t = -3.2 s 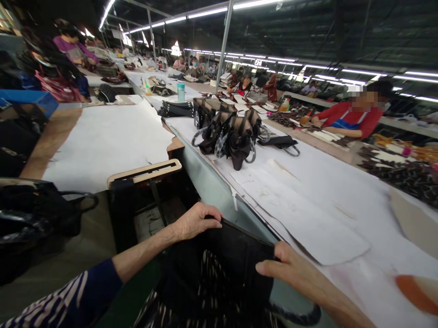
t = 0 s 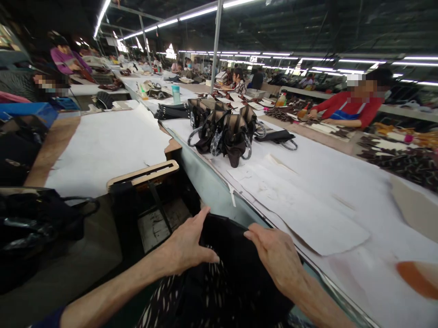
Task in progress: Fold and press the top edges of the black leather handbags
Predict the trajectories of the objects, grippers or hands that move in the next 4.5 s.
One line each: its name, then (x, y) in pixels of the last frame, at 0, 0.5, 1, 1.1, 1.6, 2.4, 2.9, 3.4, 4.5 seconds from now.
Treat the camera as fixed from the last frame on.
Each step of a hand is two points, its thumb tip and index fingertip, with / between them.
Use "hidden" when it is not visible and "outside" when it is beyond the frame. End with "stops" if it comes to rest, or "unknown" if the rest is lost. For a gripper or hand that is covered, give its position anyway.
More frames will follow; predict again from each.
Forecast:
black leather handbag: (234, 262) (224, 273) (235, 274) (236, 275) (243, 280) (241, 284) (243, 277) (244, 278) (241, 275)
left hand: (214, 252)/(209, 205) (196, 248)/(213, 234) (219, 238)/(229, 227) (224, 241)/(232, 225) (231, 241)/(232, 241) (237, 241)/(239, 246) (235, 238)/(241, 242) (238, 238)/(245, 241) (240, 236)/(250, 236)
right hand: (246, 230)/(255, 246) (258, 242)/(268, 261) (265, 248)/(270, 263) (265, 247)/(271, 264) (267, 247)/(273, 263) (243, 240)/(251, 251) (267, 247)/(260, 243) (265, 247)/(256, 246) (264, 248)/(257, 252)

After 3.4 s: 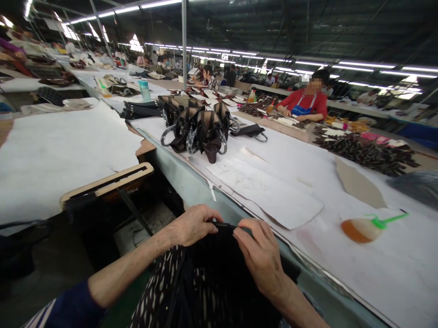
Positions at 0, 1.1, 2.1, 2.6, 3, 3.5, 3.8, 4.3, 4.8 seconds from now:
black leather handbag: (224, 266) (222, 265) (231, 269) (231, 265) (231, 266) (238, 273) (230, 264) (225, 269) (222, 269)
left hand: (217, 230)/(224, 231) (219, 228)/(228, 226) (230, 231)/(229, 229) (227, 231)/(225, 236) (226, 233)/(224, 237) (221, 241)/(227, 224) (210, 233)/(218, 227) (217, 231)/(215, 238) (217, 229)/(208, 238)
right hand: (241, 233)/(233, 234) (241, 234)/(235, 239) (240, 229)/(237, 228) (242, 241)/(240, 231) (244, 234)/(249, 246) (238, 234)/(248, 246) (245, 233)/(247, 241) (236, 227)/(243, 237) (225, 223)/(230, 233)

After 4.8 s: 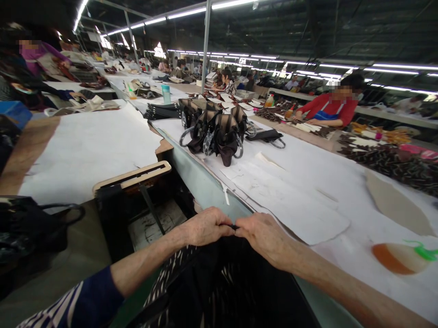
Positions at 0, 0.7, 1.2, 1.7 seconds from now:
black leather handbag: (236, 275) (222, 248) (223, 274) (233, 286)
left hand: (232, 233)/(223, 242) (189, 239)/(196, 222) (192, 247)/(207, 225) (212, 239)/(219, 233)
right hand: (240, 229)/(245, 240) (234, 212)/(238, 216) (256, 256)/(269, 263) (264, 261)/(278, 270)

